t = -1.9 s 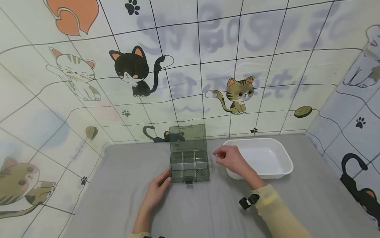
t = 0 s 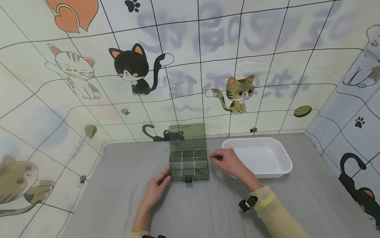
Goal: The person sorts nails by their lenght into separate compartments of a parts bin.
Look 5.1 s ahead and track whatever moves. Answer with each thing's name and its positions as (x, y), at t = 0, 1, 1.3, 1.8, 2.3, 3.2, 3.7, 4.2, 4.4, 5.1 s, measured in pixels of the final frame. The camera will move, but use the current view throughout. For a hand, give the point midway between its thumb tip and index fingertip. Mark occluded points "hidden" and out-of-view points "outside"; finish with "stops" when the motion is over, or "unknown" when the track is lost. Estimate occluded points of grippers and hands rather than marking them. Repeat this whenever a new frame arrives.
small metal nail: (233, 160) (233, 160) (233, 160) (232, 160) (232, 160) (230, 154) (227, 154) (219, 156) (216, 156) (202, 160)
right hand: (213, 159) (236, 155) (236, 157) (234, 161) (235, 163) (235, 157) (232, 156) (224, 158) (221, 158) (207, 161)

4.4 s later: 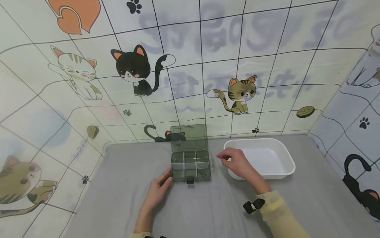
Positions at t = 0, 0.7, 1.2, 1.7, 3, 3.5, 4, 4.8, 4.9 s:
small metal nail: (218, 157) (204, 161) (192, 163) (190, 163) hidden hidden hidden hidden hidden
right hand: (222, 159) (209, 162) (196, 165) (194, 166) (235, 155) (241, 153) (239, 159) (241, 160) (242, 159)

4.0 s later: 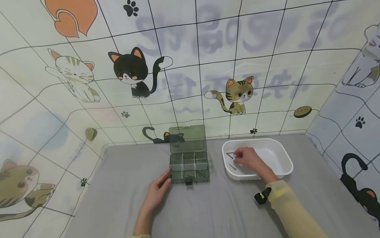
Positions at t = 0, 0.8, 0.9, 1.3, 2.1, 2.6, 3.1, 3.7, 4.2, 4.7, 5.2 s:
small metal nail: (235, 159) (236, 158) (236, 158) (236, 158) (231, 154) (226, 153) (209, 158) (195, 163) (188, 165) hidden hidden
right hand: (237, 159) (240, 160) (240, 160) (240, 160) (236, 157) (230, 155) (213, 160) (199, 166) (192, 167) (194, 165) (205, 160)

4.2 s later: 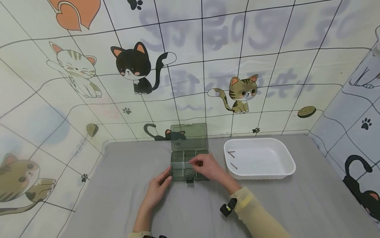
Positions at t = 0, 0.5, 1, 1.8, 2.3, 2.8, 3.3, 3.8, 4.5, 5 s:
right hand: (194, 165) (196, 163) (207, 159) (232, 154) (234, 154) (232, 153) (233, 156) stops

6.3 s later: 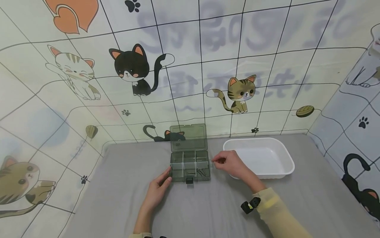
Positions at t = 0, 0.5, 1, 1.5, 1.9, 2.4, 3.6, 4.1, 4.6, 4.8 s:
pair of metal nails: (213, 161) (199, 163) (193, 162) (191, 163) hidden hidden hidden hidden hidden hidden
right hand: (216, 163) (203, 166) (197, 165) (194, 165) (197, 166) (212, 160) (236, 166) stops

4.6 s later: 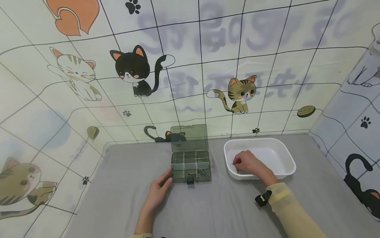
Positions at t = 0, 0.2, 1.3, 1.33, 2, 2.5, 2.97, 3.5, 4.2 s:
small metal nail: (234, 164) (234, 163) (227, 156) (226, 157) (208, 161) (193, 167) (190, 169) hidden hidden
right hand: (237, 167) (237, 165) (230, 158) (229, 158) (212, 164) (197, 169) (193, 169) (204, 166) (231, 158)

